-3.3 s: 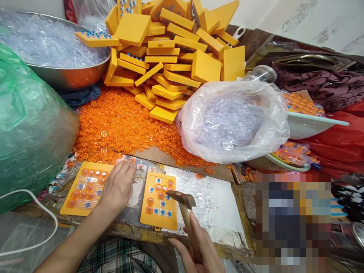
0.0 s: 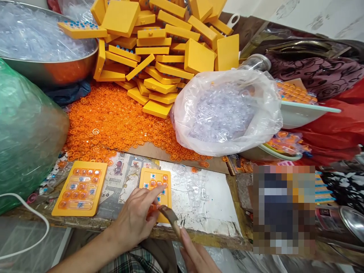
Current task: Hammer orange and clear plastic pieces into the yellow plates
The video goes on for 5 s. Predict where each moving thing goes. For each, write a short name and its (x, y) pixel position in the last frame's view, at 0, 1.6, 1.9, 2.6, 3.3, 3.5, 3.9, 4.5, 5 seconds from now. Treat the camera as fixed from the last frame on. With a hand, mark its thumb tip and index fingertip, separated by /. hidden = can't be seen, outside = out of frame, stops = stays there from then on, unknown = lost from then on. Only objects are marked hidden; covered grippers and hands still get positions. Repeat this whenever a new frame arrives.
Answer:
wooden-handled hammer: hidden hidden hidden (226, 208) (228, 215) stops
yellow plate with orange pieces: (156, 193) (156, 193) (156, 193) (155, 196) (155, 196) (156, 197) (155, 207) (152, 216) (150, 217)
left hand: (155, 208)/(165, 186) (153, 203)/(163, 182) (164, 210)/(171, 188) (153, 206)/(147, 180) (146, 197)/(138, 174) (149, 199)/(140, 177) (156, 198)/(147, 177) (148, 203)/(144, 185) (146, 201)/(146, 186)

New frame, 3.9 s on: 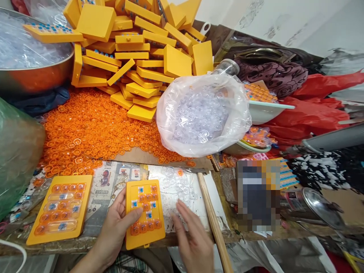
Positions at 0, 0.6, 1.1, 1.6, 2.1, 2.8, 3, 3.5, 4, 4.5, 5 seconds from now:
yellow plate with orange pieces: (144, 213) (142, 223) (140, 224) (139, 221) (141, 220) (141, 222) (141, 226) (142, 229) (136, 216) (142, 209) (126, 199)
long clear plastic cover: hidden hidden hidden hidden (157, 192) (141, 203) (142, 206) (142, 209) (131, 187) (135, 183) (118, 179)
left hand: (143, 205)/(135, 183) (136, 211)/(133, 191) (134, 209)/(134, 192) (134, 205)/(134, 190) (136, 197)/(138, 187) (141, 201)/(140, 190) (142, 205)/(139, 192) (142, 206)/(141, 192) (126, 187)/(136, 186) (137, 191)/(141, 180) unknown
right hand: (176, 219)/(175, 203) (186, 213)/(184, 207) (179, 172)/(174, 165) (186, 171)/(183, 169) (166, 189)/(161, 183) (145, 201)/(143, 199) (146, 208)/(145, 204) (144, 210)/(147, 208) (217, 142)/(216, 132) (199, 121)/(195, 117) (12, 43)/(20, 33)

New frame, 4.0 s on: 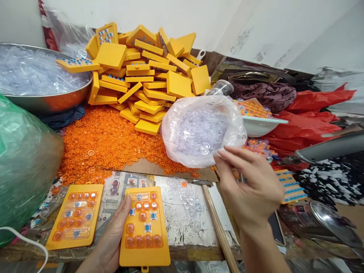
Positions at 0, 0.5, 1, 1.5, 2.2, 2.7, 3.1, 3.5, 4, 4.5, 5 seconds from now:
yellow plate with orange pieces: (144, 226) (150, 218) (134, 208) (117, 198) (142, 211) (147, 214) (144, 217) (144, 221) (143, 215) (150, 211) (141, 193)
long clear plastic cover: (139, 196) (143, 193) (128, 189) (112, 185) (136, 188) (143, 199) (138, 196) (139, 197) (139, 199) (149, 197) (160, 185)
long clear plastic cover: hidden hidden hidden (70, 70) (146, 211) (151, 223) (149, 220) (149, 224) (145, 216) (141, 209) (137, 202)
small clear plastic cover: hidden hidden hidden hidden hidden hidden hidden (178, 175) (153, 213) (161, 213) (146, 206)
left hand: (135, 196)/(143, 196) (146, 200)/(149, 190) unknown
right hand: (216, 155)/(214, 147) (200, 135)/(196, 131) (52, 77)/(58, 70) (59, 66)/(64, 64) (151, 216)/(148, 211) (153, 217)/(167, 211) (179, 195)/(180, 188) (183, 179)/(173, 173) (155, 213)/(154, 210) (163, 207)/(173, 195) (189, 178)/(208, 159)

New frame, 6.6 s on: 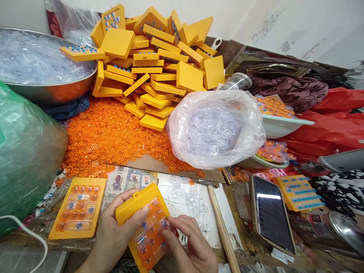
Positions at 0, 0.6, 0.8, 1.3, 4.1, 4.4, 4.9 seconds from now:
yellow plate with orange pieces: (148, 227) (144, 223) (136, 222) (139, 220) (73, 204) stops
yellow plate with blue studs: (98, 78) (98, 78) (98, 78) (98, 78) (101, 87) (148, 153) (152, 227)
small clear plastic cover: (166, 225) (159, 227) (154, 217) hidden hidden hidden hidden
left hand: (146, 205)/(137, 192) (146, 204)/(140, 191) (138, 196)/(132, 184) (146, 193)/(140, 181) (88, 87)/(82, 84) (124, 141)/(127, 140) (164, 192)/(155, 195)
right hand: (167, 229)/(167, 220) (159, 223)/(169, 221) (155, 216)/(159, 213) (156, 218)/(162, 208) (153, 191)/(160, 179) (180, 192)/(179, 180) (213, 220)/(215, 207)

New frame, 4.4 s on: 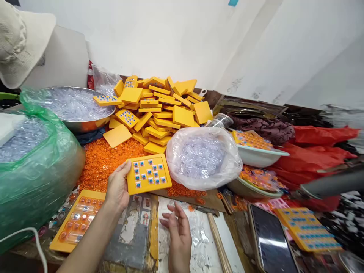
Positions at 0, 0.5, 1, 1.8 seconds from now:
yellow plate with blue studs: (148, 174) (149, 248) (146, 222) (149, 225)
left hand: (130, 162)/(132, 162) (160, 213)/(152, 215) (134, 234)/(132, 219) (130, 233)/(133, 213)
right hand: (175, 212)/(175, 203) (208, 248)/(210, 236) (167, 242)/(167, 222) (198, 236)/(199, 219)

